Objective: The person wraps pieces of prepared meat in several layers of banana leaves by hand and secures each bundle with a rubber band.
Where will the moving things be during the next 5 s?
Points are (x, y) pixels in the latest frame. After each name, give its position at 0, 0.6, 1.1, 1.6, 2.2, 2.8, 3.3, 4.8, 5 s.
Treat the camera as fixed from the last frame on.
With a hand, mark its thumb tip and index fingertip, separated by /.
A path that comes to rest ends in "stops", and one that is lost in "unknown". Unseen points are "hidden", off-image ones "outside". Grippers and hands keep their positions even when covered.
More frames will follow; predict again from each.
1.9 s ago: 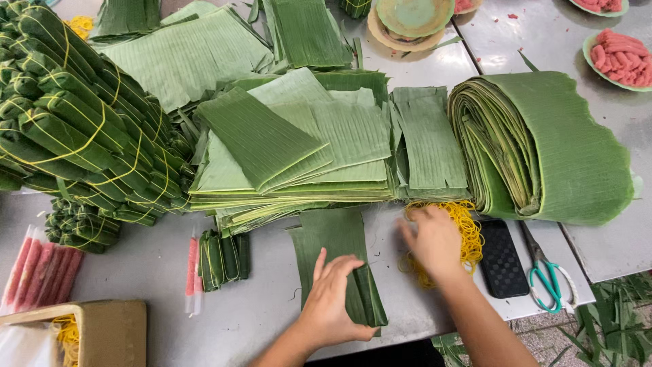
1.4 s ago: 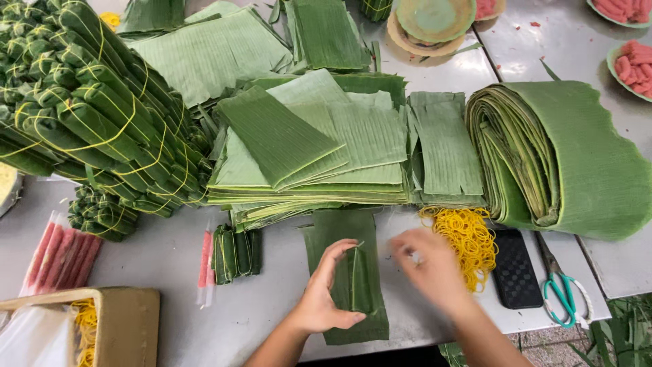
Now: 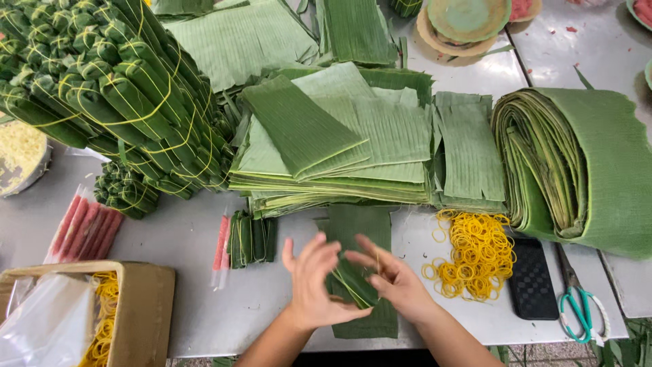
banana leaf parcel: (352, 281) (340, 309) (282, 241) hidden hidden hidden (287, 251) stops
banana leaf sheet: (301, 125) (301, 125) (295, 126) (300, 174) (258, 218) (258, 227) (374, 302) (361, 261) (361, 262)
pink meat stick in plastic: (220, 246) (220, 246) (220, 246) (220, 246) (220, 246) (220, 246) (220, 246) (212, 227) (310, 272)
yellow rubber band: (357, 285) (352, 305) hidden hidden hidden hidden (285, 252) stops
left hand: (375, 299)/(334, 254) (338, 353)/(352, 270) (286, 276)/(290, 258) (285, 237)/(295, 214) (272, 229)/(296, 220) (273, 232)/(284, 218) (356, 266)/(372, 265) (224, 243)/(211, 234) (307, 275)/(311, 265)
right hand: (372, 277)/(362, 242) (360, 279)/(350, 288) (331, 167)/(321, 149) (347, 241)/(346, 230) (406, 281)/(392, 279) (467, 279)/(458, 277) (393, 311)/(371, 294) (355, 308)/(351, 279) (366, 290)/(355, 266)

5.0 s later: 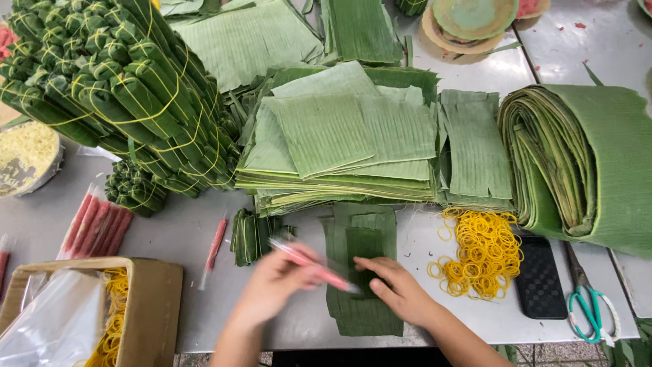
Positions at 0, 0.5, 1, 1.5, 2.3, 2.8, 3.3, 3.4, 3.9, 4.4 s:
banana leaf sheet: (365, 257) (371, 257) (371, 256) (371, 251) (364, 255) (371, 265) (368, 275) (367, 271) (363, 252) (357, 243)
dark banana leaf strip: (365, 220) (365, 220) (365, 220) (365, 220) (365, 220) (370, 246) (366, 250) (364, 245) (361, 237) (358, 238)
pink meat stick in plastic: (314, 266) (364, 268) (377, 269) hidden hidden hidden hidden hidden hidden hidden
left hand: (311, 269)/(315, 259) (347, 266)/(348, 266) (368, 280)/(361, 271) (365, 270)/(364, 261) (339, 294)/(347, 285) (362, 268)/(356, 260) (364, 287)/(361, 271) (362, 280)/(358, 268) (358, 261)/(354, 249) (362, 252)/(353, 229)
right hand: (370, 285)/(359, 261) (394, 273)/(392, 290) (385, 280)/(387, 271) (381, 278)/(379, 262) (379, 277)/(373, 258) (386, 268)/(389, 256) (378, 288)/(377, 274) (377, 278)/(377, 264) (371, 261)/(369, 247) (375, 255)/(370, 231)

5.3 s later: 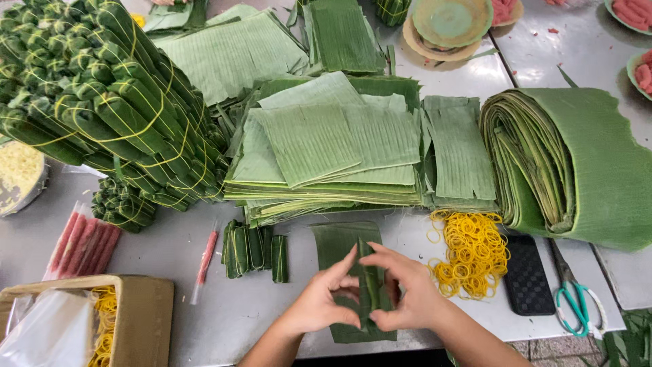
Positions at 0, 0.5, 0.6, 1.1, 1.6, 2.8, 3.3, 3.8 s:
banana leaf sheet: (370, 285) (366, 296) (366, 300) (356, 279) (380, 306) (341, 269) (351, 282) (350, 295)
left hand: (359, 321)/(356, 247) (366, 307)/(370, 258) (358, 306)/(382, 267) (368, 316)/(356, 257) (377, 334)/(378, 269) (347, 296)/(339, 247) (354, 309)/(348, 260) (347, 326)/(336, 258)
right hand: (377, 316)/(365, 256) (365, 315)/(359, 286) (364, 311)/(357, 294) (381, 295)/(375, 259) (383, 273)/(378, 274) (385, 277)/(385, 263) (380, 286)/(381, 279) (360, 295)/(359, 295)

